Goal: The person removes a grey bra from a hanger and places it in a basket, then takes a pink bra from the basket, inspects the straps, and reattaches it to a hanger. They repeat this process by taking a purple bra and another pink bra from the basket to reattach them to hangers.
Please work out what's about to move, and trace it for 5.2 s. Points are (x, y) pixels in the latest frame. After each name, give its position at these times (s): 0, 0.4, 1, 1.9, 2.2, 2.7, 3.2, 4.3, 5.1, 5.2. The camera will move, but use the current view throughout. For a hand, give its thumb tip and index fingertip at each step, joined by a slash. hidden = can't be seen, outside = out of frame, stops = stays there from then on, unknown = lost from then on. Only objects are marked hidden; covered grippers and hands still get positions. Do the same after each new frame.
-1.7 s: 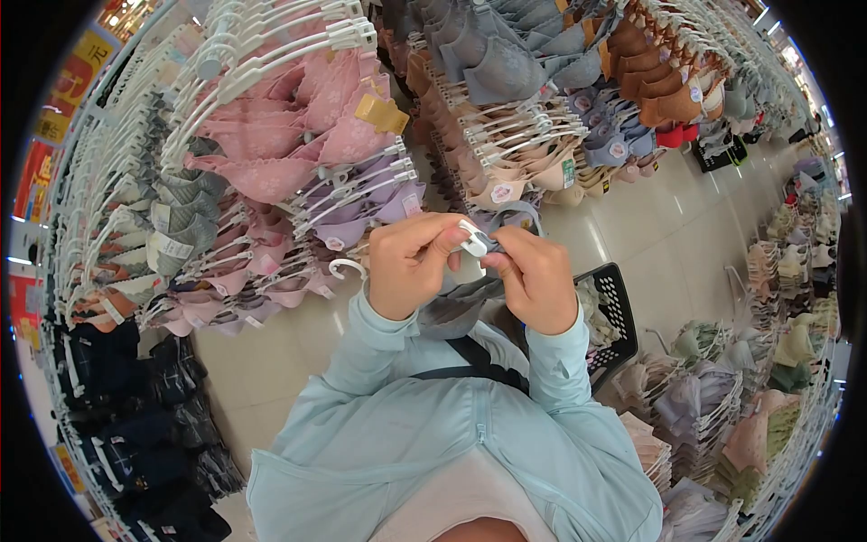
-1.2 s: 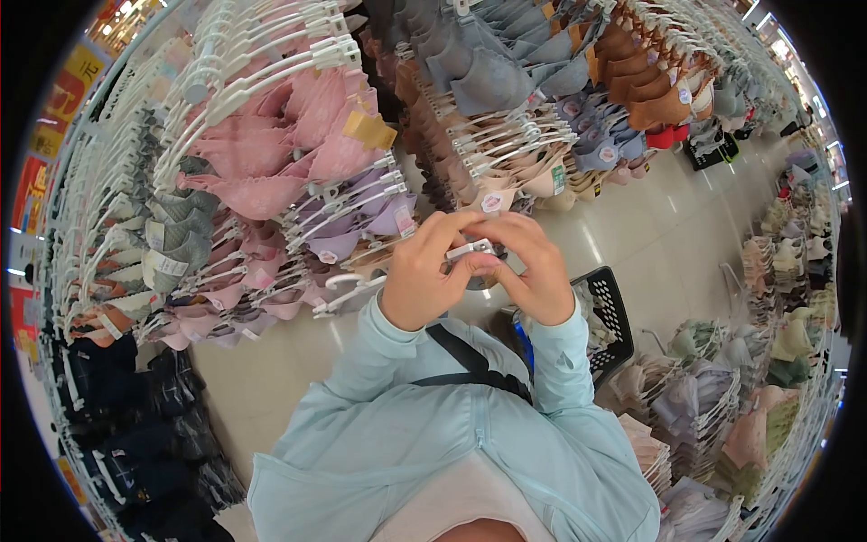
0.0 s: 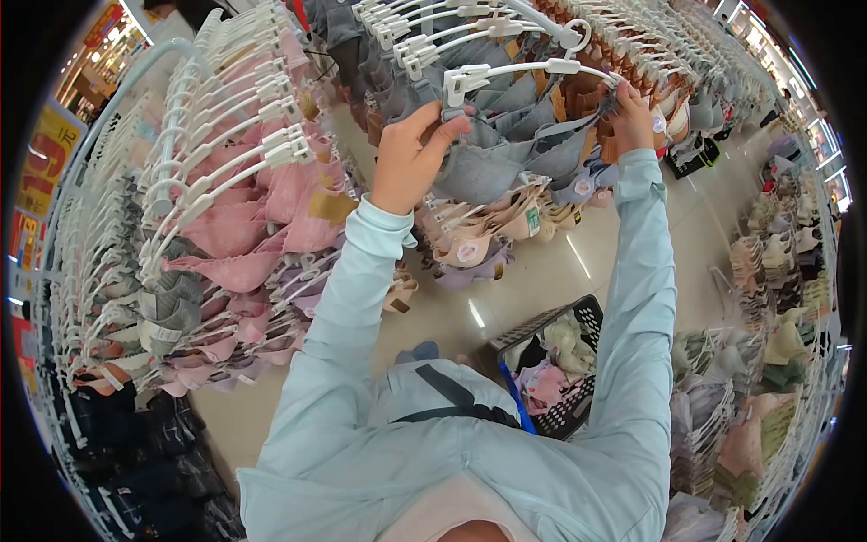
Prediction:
grey bra: (518, 160) (494, 140) (488, 152) stops
white plastic clip hanger: (549, 66) (508, 44) (459, 41) hidden hidden hidden hidden hidden hidden hidden
pink lace bra: (545, 388) (545, 388) (545, 388) (545, 388) (545, 388) (553, 386) (555, 384) (586, 373) (540, 419) (518, 435)
left hand: (460, 122)/(461, 109) (425, 97)/(429, 94) (421, 296)/(425, 290) (531, 384)/(526, 385) (509, 366)/(505, 364) (515, 382)/(509, 381) (523, 359)/(520, 377) (586, 384)/(590, 377) (487, 394)/(475, 365) (474, 388)/(469, 361)
right hand: (621, 81)/(608, 75) (581, 46)/(569, 41) (581, 280)/(585, 272) (542, 403)/(545, 405) (523, 396)/(523, 404) (531, 407)/(531, 411) (557, 399)/(555, 404) (626, 387)/(616, 375) (581, 422)/(568, 396) (568, 437)/(544, 417)

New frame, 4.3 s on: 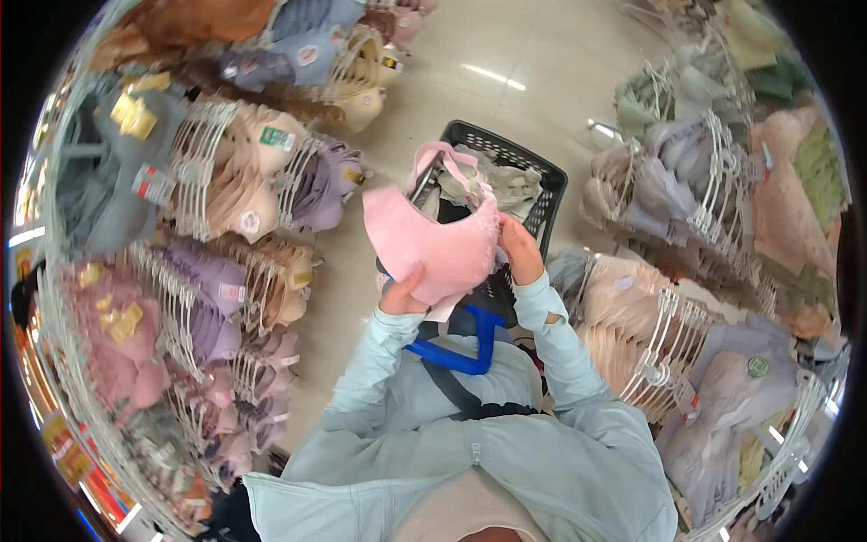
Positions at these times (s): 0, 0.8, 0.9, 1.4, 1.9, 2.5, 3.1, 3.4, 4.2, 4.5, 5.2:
pink lace bra: (433, 241) (327, 372) (306, 404) (277, 425) (273, 435) (262, 431) (252, 418) (250, 430) (252, 429) (248, 438) (245, 434)
left hand: (417, 267)/(435, 246) (296, 360)/(263, 344) (269, 369)/(235, 356) (236, 429)/(235, 418) (236, 445)/(221, 436) (224, 449)/(217, 437) (219, 444)/(212, 431) (218, 450)/(209, 441) (226, 455)/(223, 442) (222, 465)/(212, 461) (233, 460)/(218, 458)
right hand: (504, 224)/(490, 211) (290, 395)/(275, 361) (262, 427)/(249, 404) (231, 441)/(231, 435) (234, 443)/(227, 424) (237, 445)/(229, 436) (242, 435)/(225, 425) (224, 442)/(213, 436) (235, 448)/(229, 442) (237, 449)/(225, 446) (239, 448)/(223, 451)

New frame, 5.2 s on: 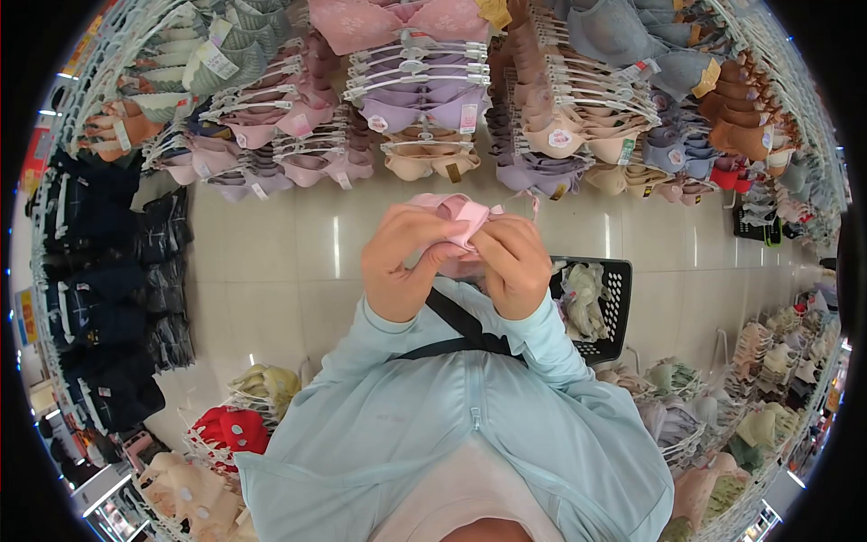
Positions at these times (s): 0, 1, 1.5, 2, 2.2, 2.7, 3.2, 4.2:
pink lace bra: (455, 237) (379, 247) (288, 224) (282, 222) (291, 220) (334, 220) (317, 242) (330, 230)
white plastic clip hanger: hidden outside outside outside outside (460, 121) (411, 198) (418, 211)
left hand: (458, 250)/(458, 226) (376, 232)/(399, 208) (296, 225)/(316, 209) (292, 215)/(306, 214) (298, 215)/(305, 198) (272, 193)/(296, 209) (309, 209)/(342, 195) (379, 238)/(386, 233)
right hand: (477, 253)/(472, 232) (397, 243)/(396, 226) (357, 195)/(355, 159) outside outside (527, 150)/(526, 146) (467, 217)/(467, 211) (421, 200)/(416, 192)

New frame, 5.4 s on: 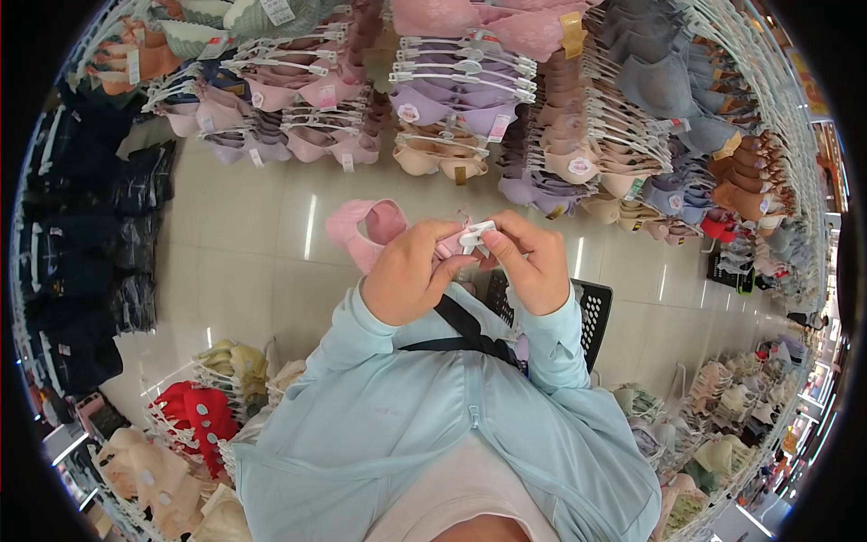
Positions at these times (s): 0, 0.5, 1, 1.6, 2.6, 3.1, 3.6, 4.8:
pink lace bra: (383, 233) (389, 231) (384, 232) (390, 232) (406, 256) (427, 238) (427, 248) (482, 247)
white plastic clip hanger: (493, 252) (498, 254) (503, 261) (492, 240) (498, 247) (411, 176) (417, 191) (396, 244)
left hand: (465, 260)/(455, 225) (466, 254)/(472, 224) (467, 250)/(469, 220) (473, 251)/(472, 221) (393, 233)/(386, 208) (296, 218)/(303, 217) (307, 224)/(317, 221) (453, 242)/(455, 209)
right hand: (486, 234)/(479, 234) (492, 234)/(481, 229) (491, 221)/(475, 227) (485, 230)/(473, 220) (459, 180)/(440, 193) (564, 204)/(529, 174) (519, 202)/(522, 183) (475, 250)/(476, 221)

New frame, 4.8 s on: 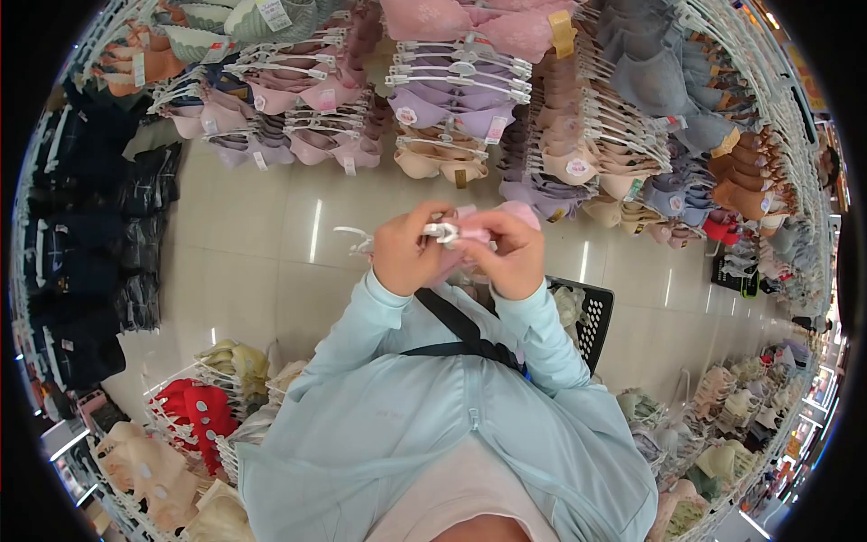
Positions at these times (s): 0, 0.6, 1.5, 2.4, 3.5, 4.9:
pink lace bra: (470, 244) (496, 245) (493, 236) (502, 231) (504, 222) (504, 237)
white plastic clip hanger: (386, 241) (416, 242) (434, 235) (450, 254) (453, 263) (445, 252)
left hand: (442, 239)/(444, 207) (481, 244)/(479, 210) (490, 232)/(489, 217) (499, 236)/(498, 227) stops
right hand: (461, 246)/(463, 217) (513, 244)/(518, 176) (513, 234)/(528, 215) (517, 231)/(531, 212) (507, 241)/(513, 229) (501, 246)/(522, 198)

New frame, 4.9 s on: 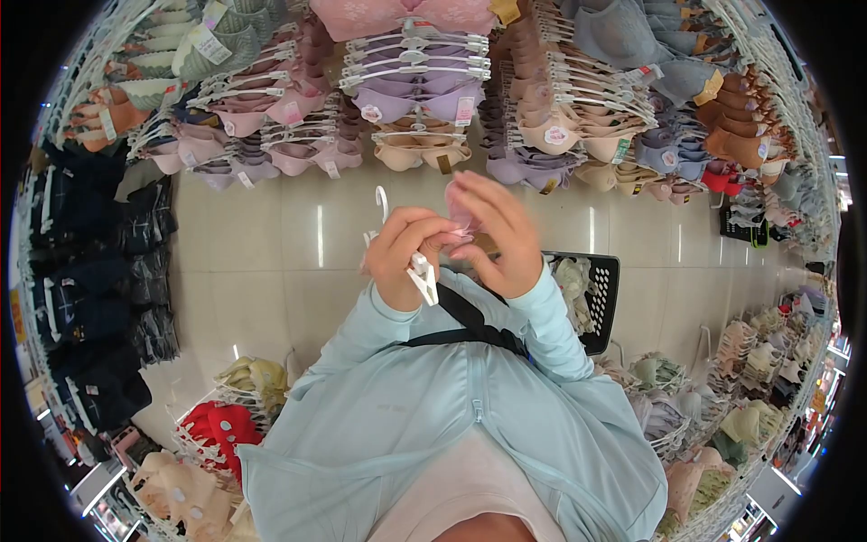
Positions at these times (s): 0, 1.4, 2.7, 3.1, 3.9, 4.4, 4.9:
pink lace bra: (458, 230) (459, 240) (460, 250) (463, 249) (436, 212) (394, 78) (393, 16)
white plastic clip hanger: (398, 255) (399, 231) (384, 258) (379, 267) (415, 216) outside outside
left hand: (450, 229)/(449, 221) (442, 228)/(452, 207) (444, 223)/(441, 214) (448, 228)/(447, 221) (416, 245)/(378, 195) (264, 103)/(272, 61) outside
right hand: (457, 240)/(468, 186) (476, 224)/(474, 215) (466, 254)/(466, 218) (463, 259)/(464, 208) (478, 202)/(464, 171) (583, 9)/outside outside

